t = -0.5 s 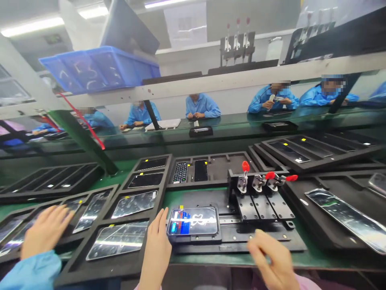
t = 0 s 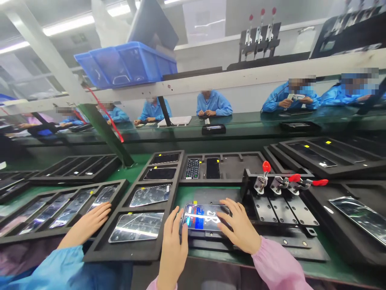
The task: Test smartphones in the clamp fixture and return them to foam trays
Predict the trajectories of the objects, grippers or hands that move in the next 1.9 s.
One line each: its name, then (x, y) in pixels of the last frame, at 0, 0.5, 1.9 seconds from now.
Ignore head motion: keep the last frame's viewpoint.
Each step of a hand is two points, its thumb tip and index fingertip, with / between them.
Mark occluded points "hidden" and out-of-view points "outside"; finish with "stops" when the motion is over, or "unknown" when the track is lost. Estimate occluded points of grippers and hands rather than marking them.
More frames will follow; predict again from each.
right hand: (223, 225)/(219, 218) (225, 211)/(220, 203) (223, 216)/(219, 199)

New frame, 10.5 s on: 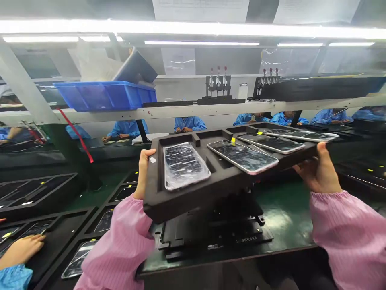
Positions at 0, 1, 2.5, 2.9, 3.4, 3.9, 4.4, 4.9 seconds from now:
smartphone with film and keypad screen: (185, 165) (168, 165) hidden (165, 167) (175, 199) (186, 220) (187, 225) (189, 227)
black foam tray of phones: (232, 165) (199, 166) (198, 176) stops
right hand: (321, 144)/(304, 145) (241, 148)/(241, 157) (242, 144)/(239, 147) (232, 185)/(228, 183) (174, 219)/(186, 191) (198, 233)/(195, 210) (201, 239)/(196, 214) (205, 231)/(207, 211)

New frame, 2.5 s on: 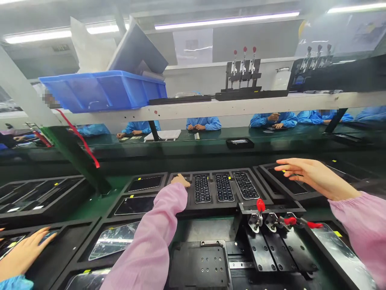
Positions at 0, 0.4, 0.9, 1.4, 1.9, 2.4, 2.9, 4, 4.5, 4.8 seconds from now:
smartphone with film and keypad screen: hidden (175, 177) (186, 230) (201, 261) (202, 267) (205, 268) (203, 269) (204, 268) (205, 268) (208, 268)
black sliding phone carriage: (200, 265) (200, 265) (200, 265) (200, 265) (200, 265) (200, 265) (200, 265) (200, 265) (200, 265) (209, 280)
left hand: (186, 178)/(182, 176) (176, 165)/(168, 161) (181, 202)/(180, 201) (175, 254)/(179, 262) (169, 283)/(177, 270) (176, 287)/(179, 267) (171, 284)/(176, 268) (190, 272)/(186, 261) (188, 270)/(188, 264) (192, 271)/(193, 267)
right hand: (287, 161)/(278, 162) (294, 257)/(277, 241) (185, 267)/(203, 228) (217, 286)/(213, 246) outside/(213, 250) (227, 281)/(228, 246) (227, 249)/(227, 256) (234, 268)/(226, 255) (239, 281)/(232, 273) (274, 272)/(266, 267)

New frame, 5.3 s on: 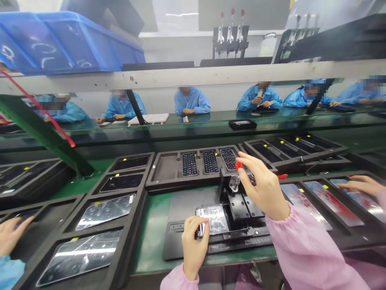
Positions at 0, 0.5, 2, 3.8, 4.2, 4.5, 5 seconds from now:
red-handled toggle clamp: (239, 165) (237, 176) (236, 193) stops
left hand: (206, 224)/(209, 224) (193, 225)/(192, 219) (204, 240)/(200, 218) (205, 234)/(196, 209) (204, 239)/(194, 209) (202, 241)/(192, 210) (195, 243)/(184, 213)
right hand: (243, 172)/(237, 160) (240, 180)/(235, 173) (261, 249)/(256, 240) (264, 258)/(266, 273) (262, 260)/(267, 273) (263, 261)/(268, 276) (261, 239)/(263, 250)

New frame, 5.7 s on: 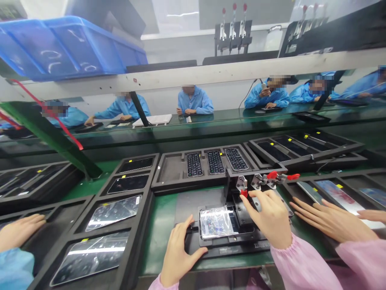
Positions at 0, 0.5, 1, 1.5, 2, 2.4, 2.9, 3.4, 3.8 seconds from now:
smartphone with film and keypad screen: (222, 222) (222, 222) (222, 222) (242, 219) (244, 220) (239, 220) stops
black sliding phone carriage: (224, 231) (224, 231) (224, 231) (244, 230) (247, 231) (242, 231) stops
red-handled toggle clamp: (244, 194) (244, 195) (254, 182) (249, 168) stops
red-handled toggle clamp: (273, 175) (273, 175) (273, 175) (274, 174) (274, 174) (273, 178) (261, 191) stops
left hand: (202, 245)/(191, 216) (202, 246)/(192, 217) (201, 245)/(192, 217) (218, 243)/(210, 215) (209, 224)/(214, 211) (203, 227)/(202, 209) (221, 236)/(220, 214) (220, 233)/(213, 207) (207, 227)/(206, 208)
right hand: (246, 197)/(250, 196) (244, 196)/(250, 199) (253, 194)/(258, 199) (273, 174)/(271, 168) (273, 178)/(270, 168) (278, 187)/(274, 180) (262, 204)/(261, 194) (293, 216)/(287, 204) (284, 213)/(283, 206)

